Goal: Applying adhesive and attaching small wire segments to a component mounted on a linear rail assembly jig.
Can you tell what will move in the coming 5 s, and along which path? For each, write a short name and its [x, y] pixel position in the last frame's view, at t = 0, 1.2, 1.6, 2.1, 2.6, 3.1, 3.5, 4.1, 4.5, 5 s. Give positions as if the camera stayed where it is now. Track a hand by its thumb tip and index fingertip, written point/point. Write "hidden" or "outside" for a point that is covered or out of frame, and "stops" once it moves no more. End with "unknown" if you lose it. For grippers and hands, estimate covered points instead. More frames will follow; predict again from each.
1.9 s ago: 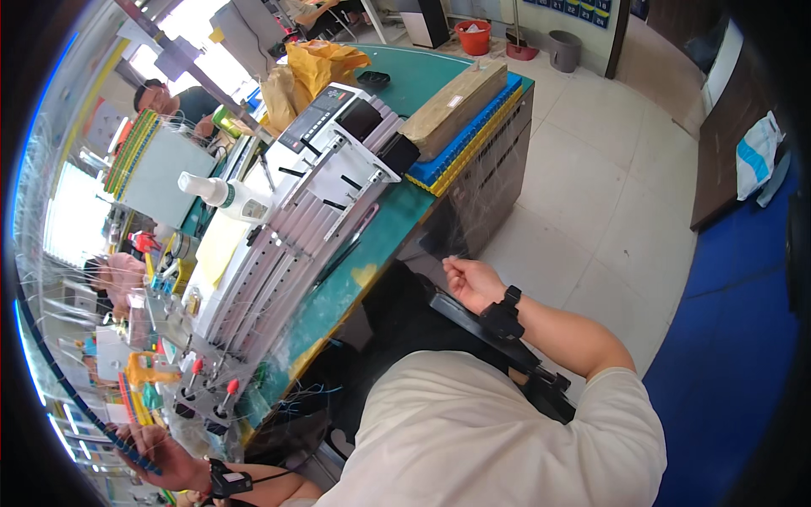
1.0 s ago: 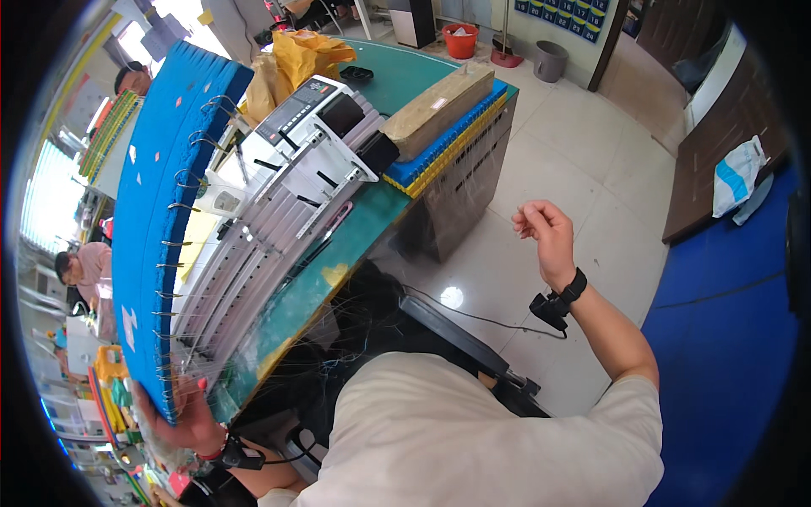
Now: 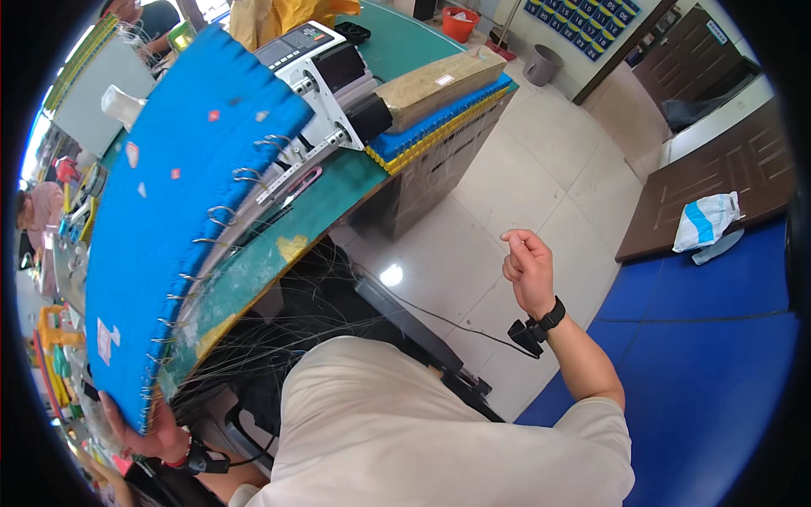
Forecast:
blue notched plastic board: [162, 209] [289, 285] [282, 288] [257, 259] [234, 274] [234, 274] [234, 274] [251, 266] [250, 276] [308, 274]
bunch of thin clear lines with blue tips: [502, 238] [511, 254] [534, 231] [475, 249] [318, 331] [315, 348] [322, 355] [488, 219] [497, 213] [608, 183]
left hand: [103, 393]/[103, 366] [179, 376]/[185, 353] [203, 352]/[207, 333] [203, 315]/[182, 304] [294, 356]/[280, 336] [304, 354]/[297, 351] [310, 361]/[304, 359] [232, 347]/[204, 297] [239, 365]/[207, 303] [248, 448]/[174, 331]
right hand: [513, 236]/[503, 239] [530, 269]/[524, 277] [546, 240]/[537, 234] [491, 246]/[477, 249] [334, 319]/[328, 328] [325, 344]/[321, 339] [332, 353]/[332, 351] [497, 214]/[495, 217] [507, 210]/[504, 214] [614, 184]/[608, 187]

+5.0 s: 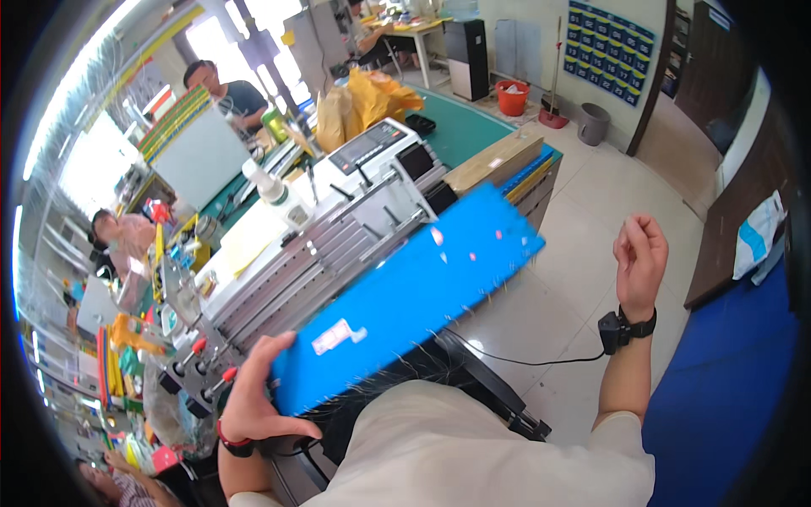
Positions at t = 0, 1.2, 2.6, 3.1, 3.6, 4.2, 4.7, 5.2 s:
blue notched plastic board: [399, 302] outside [514, 86] [457, 87] [496, 145] [477, 137] [496, 143] [477, 154]
bunch of thin clear lines with blue tips: [625, 223] [665, 240] [541, 212] [644, 266] [683, 254] [714, 240] [599, 296] [609, 269]
left hand: [322, 437]/[287, 336] [252, 99]/[210, 44] [475, 187]/[448, 74] [432, 168]/[391, 98] [444, 235]/[424, 138] [429, 265]/[388, 149] [426, 291]/[385, 158] [410, 285]/[377, 163]
right hand: [630, 223]/[625, 227] [671, 236]/[666, 238] [551, 214]/[548, 210] [652, 273]/[648, 283] [693, 259]/[682, 266] [743, 247]/[724, 247] [638, 269]/[624, 278] [611, 281]/[602, 281]

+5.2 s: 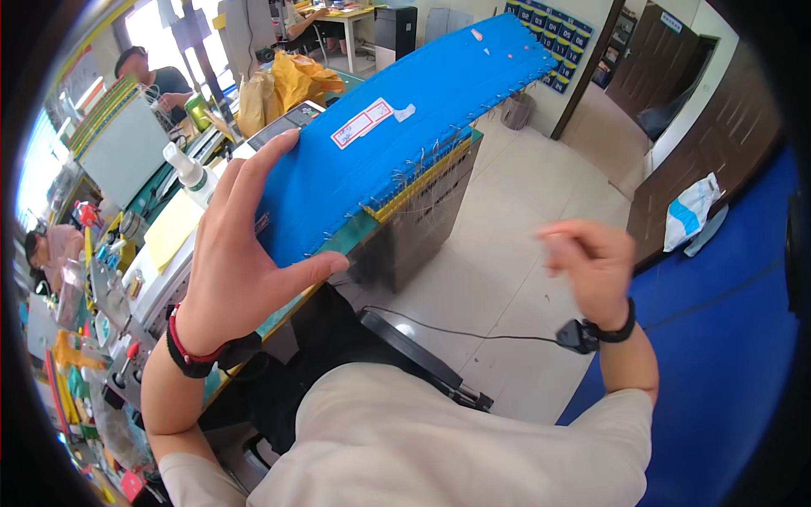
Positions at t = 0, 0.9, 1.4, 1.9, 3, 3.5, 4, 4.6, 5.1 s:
blue notched plastic board: [395, 123] [368, 192] [437, 267] [354, 286] [280, 300] stops
bunch of thin clear lines with blue tips: [535, 233] [578, 229] [565, 251] [461, 322] [294, 342] [299, 365] [309, 362] [313, 344] [297, 354]
left hand: [328, 257]/[293, 130] [310, 307]/[281, 210] [386, 347]/[375, 270] [312, 363]/[292, 299] [292, 353]/[292, 345] [279, 383]/[287, 383] [264, 366]/[276, 372] [245, 358]/[258, 362] [259, 373]/[269, 376]
right hand: [537, 245]/[528, 245] [596, 228]/[584, 228] [571, 257]/[563, 261] [471, 316]/[467, 323] [297, 336]/[301, 340] [329, 352]/[310, 340] [332, 358]/[330, 356] [380, 352]/[382, 340] [361, 318]/[350, 300]

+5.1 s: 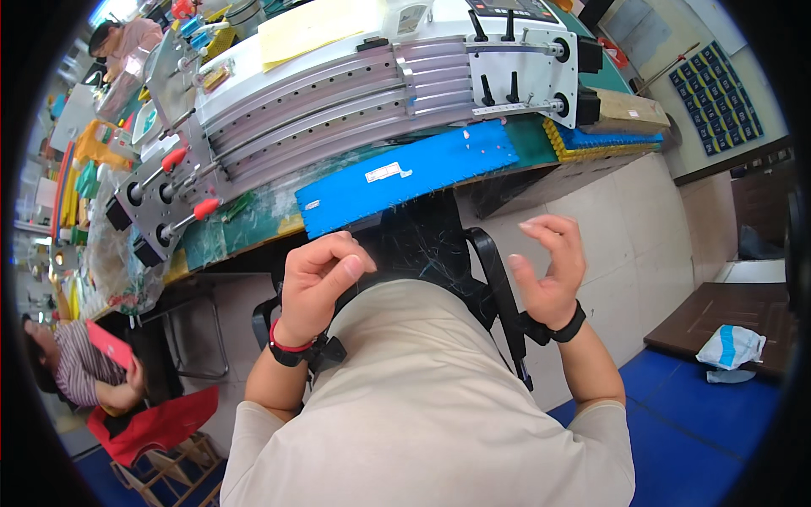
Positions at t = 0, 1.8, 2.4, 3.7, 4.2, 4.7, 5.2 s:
bunch of thin clear lines with blue tips: [424, 260] [427, 274] [432, 277] [423, 272] [429, 262] [426, 263] [433, 256]
left hand: [357, 259]/[367, 268] [401, 290]/[403, 281] [395, 295]/[396, 289] [395, 276]/[395, 274] [397, 269]/[399, 270] [410, 277]/[416, 260] [411, 263]/[416, 258]
right hand: [514, 255]/[522, 231] [455, 271]/[454, 270] [461, 272]/[461, 269] [449, 272]/[449, 262] [459, 258]/[463, 258] [451, 257]/[454, 257] [453, 259]/[446, 228]

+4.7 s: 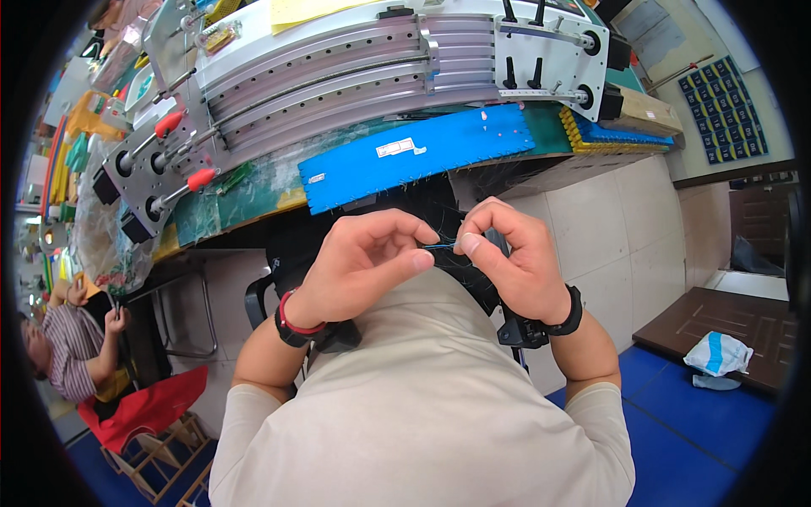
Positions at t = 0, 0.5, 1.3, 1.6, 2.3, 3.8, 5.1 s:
bunch of thin clear lines with blue tips: [441, 246] [448, 240] [447, 241] [448, 247] [451, 240] [452, 241] [477, 255]
left hand: [423, 261]/[429, 242] [425, 245]/[429, 240] [424, 246]/[427, 241] [428, 255]/[430, 245] [425, 253]/[430, 251] [378, 243]/[380, 254] [414, 289]/[405, 288]
right hand: [468, 242]/[470, 242] [470, 244]/[464, 211] [467, 247]/[466, 232] [467, 244]/[471, 240] [474, 239]/[478, 237] [535, 215]/[525, 192] [545, 226]/[549, 219]

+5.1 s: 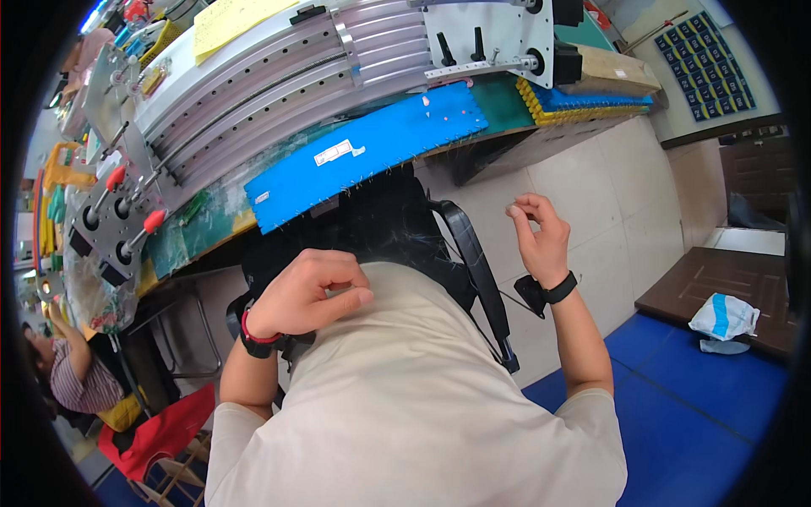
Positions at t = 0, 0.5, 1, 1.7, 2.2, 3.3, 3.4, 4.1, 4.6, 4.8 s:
bunch of thin clear lines with blue tips: [437, 251] [443, 250] [443, 247] [430, 239] [418, 267] [424, 257] stops
left hand: [369, 297]/[361, 296] [371, 295]/[363, 295] [344, 302]/[339, 303] [257, 298]/[253, 288] [408, 297]/[412, 260] [417, 283]/[414, 253] [419, 280]/[416, 252] [410, 265]/[406, 264] [413, 263]/[410, 258] [417, 266]/[415, 261]
right hand: [515, 208]/[518, 199] [511, 209]/[514, 199] [531, 216]/[538, 211] [512, 228]/[516, 221] [432, 278]/[438, 282] [448, 236]/[459, 224] [448, 235]/[458, 222] [445, 254]/[438, 248] [441, 251]/[439, 250] [437, 251]/[438, 248]

